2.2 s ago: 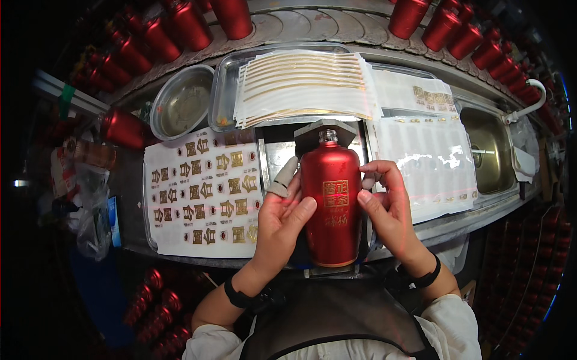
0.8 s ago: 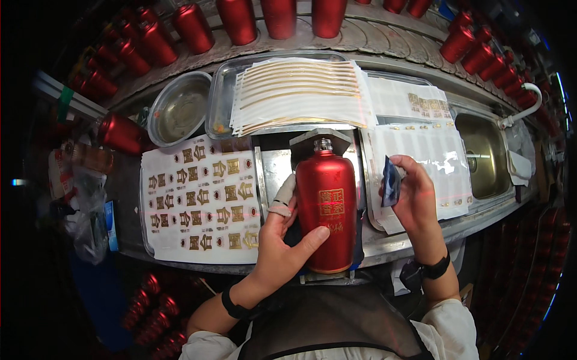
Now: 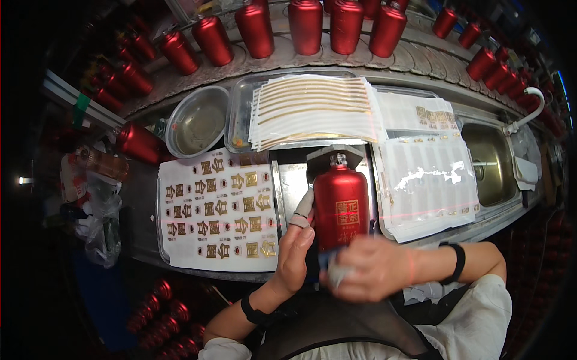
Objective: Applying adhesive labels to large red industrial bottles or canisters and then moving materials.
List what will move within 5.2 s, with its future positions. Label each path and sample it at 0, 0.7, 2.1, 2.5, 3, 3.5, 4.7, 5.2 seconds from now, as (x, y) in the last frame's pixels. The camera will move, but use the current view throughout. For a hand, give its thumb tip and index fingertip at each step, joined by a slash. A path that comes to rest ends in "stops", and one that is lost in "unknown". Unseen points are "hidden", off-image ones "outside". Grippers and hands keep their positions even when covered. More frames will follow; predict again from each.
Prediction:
red bottle with gold label: (342, 212) (335, 219) hidden (511, 289) (519, 208) (542, 267) outside outside
small blue squeegee: (326, 263) (348, 223) hidden hidden hidden hidden outside outside
left hand: (310, 230)/(310, 191) (306, 222)/(301, 189) (511, 265)/(515, 260) (514, 264)/(517, 263) (527, 194)/(534, 190) (545, 257)/(550, 258) outside outside
right hand: (343, 283)/(334, 284) (357, 253)/(359, 249) (465, 281)/(476, 269) (498, 253)/(504, 248) (498, 252)/(497, 248) (461, 323)/(459, 321) outside outside

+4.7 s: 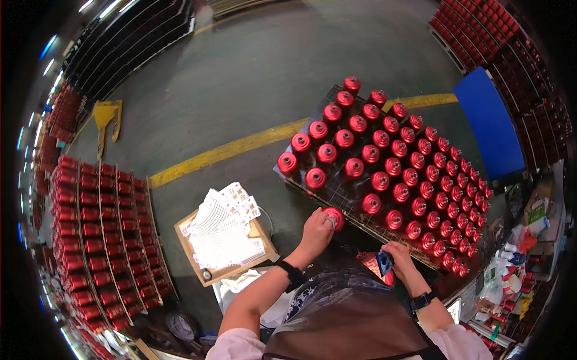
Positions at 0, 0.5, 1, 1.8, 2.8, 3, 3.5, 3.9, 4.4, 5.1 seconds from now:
red bottle with gold label: (333, 220) (342, 191) (311, 171) hidden hidden hidden hidden hidden hidden hidden
small blue squeegee: (384, 263) (393, 259) (346, 222) hidden (244, 25) (235, 20) outside outside outside outside
left hand: (335, 224)/(332, 222) (344, 199)/(345, 196) (293, 192)/(288, 189) (193, 137)/(190, 142) (166, 126)/(167, 132) (165, 106)/(165, 112) outside/(208, 1) outside outside outside/(233, 3)
right hand: (384, 248)/(383, 251) (396, 245)/(396, 246) (348, 203)/(347, 209) (264, 96)/(264, 98) (232, 25)/(233, 26) (228, 21)/(229, 21) outside outside outside outside

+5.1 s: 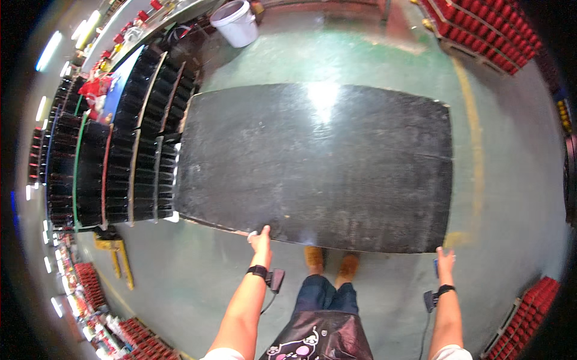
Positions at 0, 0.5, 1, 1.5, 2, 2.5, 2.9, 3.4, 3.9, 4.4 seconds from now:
small blue squeegee: (436, 267) (439, 256) (415, 306) (416, 233) (393, 124) (278, 340) outside hidden hidden hidden
large black board: (317, 164) (306, 172) (311, 181) (262, 212) (255, 200) (181, 305) outside outside outside outside
left hand: (266, 227)/(256, 232) (258, 229)/(253, 236) (249, 235)/(248, 239) (259, 268)/(269, 275) (264, 271)/(275, 269) (259, 349)/(263, 325) outside outside outside outside
right hand: (438, 247)/(451, 248) (437, 239)/(442, 244) (413, 289)/(418, 294) (373, 157)/(379, 136) (370, 119)/(377, 106) (183, 301)/(206, 291) outside unknown

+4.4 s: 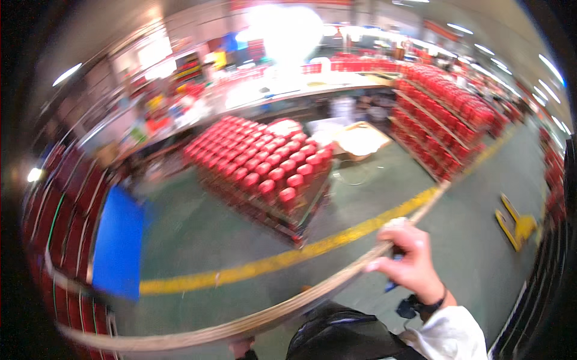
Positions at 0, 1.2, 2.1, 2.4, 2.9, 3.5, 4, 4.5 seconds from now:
small blue squeegee: (393, 281) (287, 115) (293, 142) (294, 147) (293, 143) (289, 142) (287, 142) (271, 151)
large black board: (257, 326) (249, 148) (247, 160) (245, 161) (244, 156) (242, 156) (241, 156) (235, 157)
left hand: (232, 326)/(238, 320) (203, 197)/(215, 197) (202, 184)/(212, 199) (203, 189)/(214, 200) (207, 186)/(216, 191) (209, 185)/(205, 196) (210, 187)/(206, 196) (191, 181)/(190, 183)
right hand: (361, 270)/(380, 242) (277, 104)/(289, 108) (289, 135)/(295, 138) (290, 141)/(296, 145) (289, 136)/(297, 139) (285, 137)/(293, 138) (284, 136)/(291, 138) (267, 145)/(270, 143)

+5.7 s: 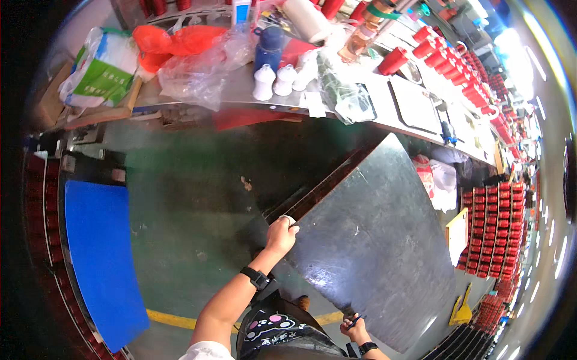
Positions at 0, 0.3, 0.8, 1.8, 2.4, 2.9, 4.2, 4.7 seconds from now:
small blue squeegee: (352, 321) (347, 322) (337, 330) outside outside outside (460, 283) (464, 269)
large black board: (379, 243) (381, 243) (390, 250) (418, 311) (431, 313) (430, 300) (417, 284) (418, 286)
left hand: (297, 227)/(292, 223) (293, 226)/(289, 222) (276, 216)/(269, 207) (400, 330)/(402, 324) (413, 327)/(413, 324) (415, 313)/(408, 314) (414, 319)/(411, 314) (428, 305)/(419, 306)
right hand: (353, 314)/(351, 317) (353, 312)/(349, 318) (346, 317)/(339, 320) outside outside outside (458, 278)/(458, 278) (460, 267)/(458, 265)

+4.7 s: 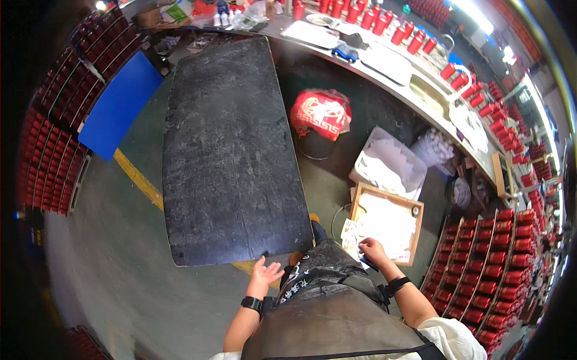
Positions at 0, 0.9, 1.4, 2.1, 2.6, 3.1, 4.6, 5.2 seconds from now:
small blue squeegee: (369, 262) hidden hidden (386, 141) (388, 143) (389, 144) hidden hidden
large black board: (230, 148) (225, 139) (230, 129) (231, 92) (235, 76) (233, 76) (235, 58) hidden
left hand: (263, 255)/(264, 264) (315, 232)/(325, 244) (298, 219)/(302, 231) (254, 81)/(253, 84) (249, 44)/(245, 44) (249, 49)/(243, 52) (322, 104)/(313, 104) (292, 101)/(286, 100)
right hand: (358, 247)/(359, 246) (333, 186)/(337, 185) (351, 159)/(353, 160) (376, 132)/(378, 136) (382, 137)/(384, 141) (382, 138)/(384, 143) (354, 122)/(356, 122) (341, 113)/(344, 114)

